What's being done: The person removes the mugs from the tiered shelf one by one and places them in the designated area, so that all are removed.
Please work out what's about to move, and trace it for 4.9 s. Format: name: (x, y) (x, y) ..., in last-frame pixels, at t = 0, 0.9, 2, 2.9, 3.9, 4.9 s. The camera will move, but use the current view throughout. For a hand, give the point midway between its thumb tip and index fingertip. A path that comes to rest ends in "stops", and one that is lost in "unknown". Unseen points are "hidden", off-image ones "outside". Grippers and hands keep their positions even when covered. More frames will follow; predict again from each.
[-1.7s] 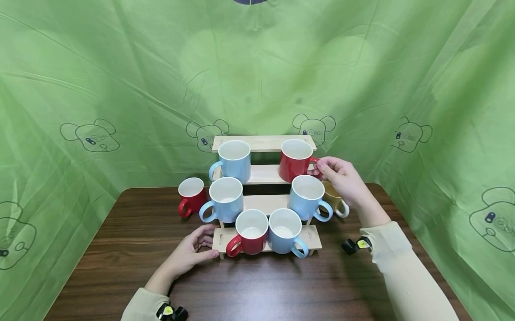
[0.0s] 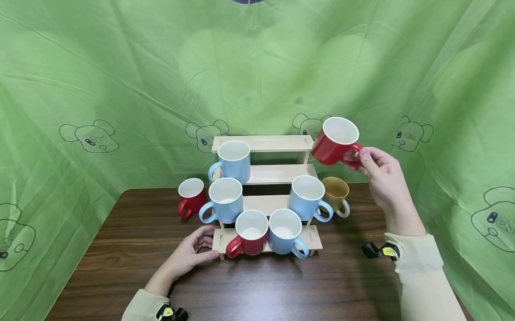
red mug: (335, 141) (364, 158) (368, 189) (366, 195) stops
right hand: (357, 153) (382, 170) (382, 199) (380, 204) (376, 206) (375, 206)

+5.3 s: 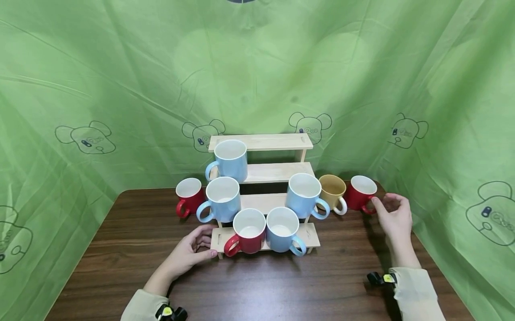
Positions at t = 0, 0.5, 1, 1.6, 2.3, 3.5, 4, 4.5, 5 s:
left hand: (214, 242) (214, 242) (214, 242) (213, 242) (213, 241) (207, 241) (180, 219) (161, 179) (186, 169)
right hand: (381, 197) (350, 201) (324, 223) (309, 235) stops

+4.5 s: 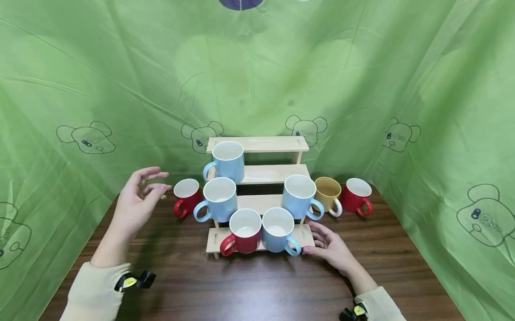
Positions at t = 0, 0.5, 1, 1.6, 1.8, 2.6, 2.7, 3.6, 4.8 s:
light blue mug: (229, 161) (229, 161) (229, 161) (228, 161) (229, 161) (228, 161) (228, 161) (222, 151) (163, 166)
left hand: (159, 178) (184, 169) (203, 166) (209, 168) (211, 169) (209, 168) (209, 168) (200, 158) (142, 177)

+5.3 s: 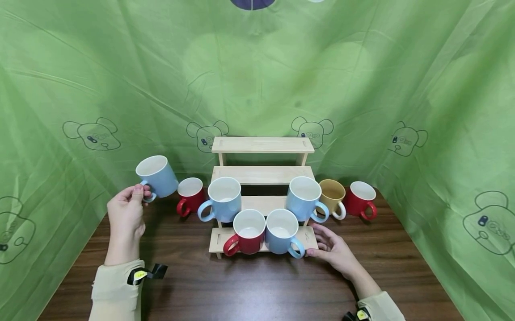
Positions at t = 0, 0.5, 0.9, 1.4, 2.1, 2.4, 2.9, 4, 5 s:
light blue mug: (157, 177) (152, 179) (153, 180) (155, 183) (158, 194) stops
left hand: (140, 184) (139, 189) (139, 192) (143, 195) (147, 204) (149, 205) (150, 206) (139, 201) (186, 193)

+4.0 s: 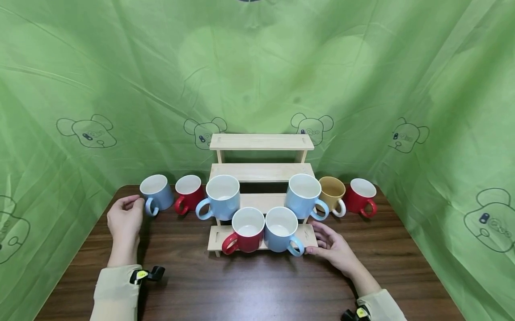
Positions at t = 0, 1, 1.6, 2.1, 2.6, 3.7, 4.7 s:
left hand: (136, 199) (183, 191) (197, 201) (203, 209) (203, 209) (200, 210) (192, 206)

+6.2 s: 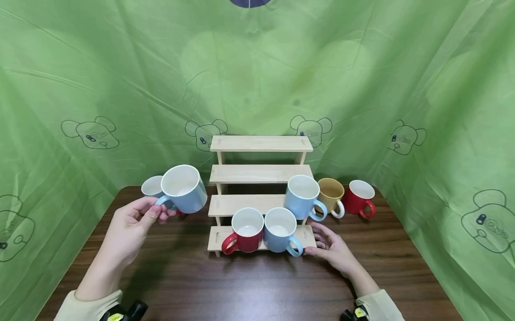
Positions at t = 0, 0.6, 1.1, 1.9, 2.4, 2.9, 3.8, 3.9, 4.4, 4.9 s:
light blue mug: (184, 189) (183, 203) (186, 213) (186, 221) (183, 223) (176, 221) stops
left hand: (162, 208) (164, 221) (169, 229) (169, 237) (167, 238) (172, 209) (210, 204) (211, 203) (216, 204) (217, 205)

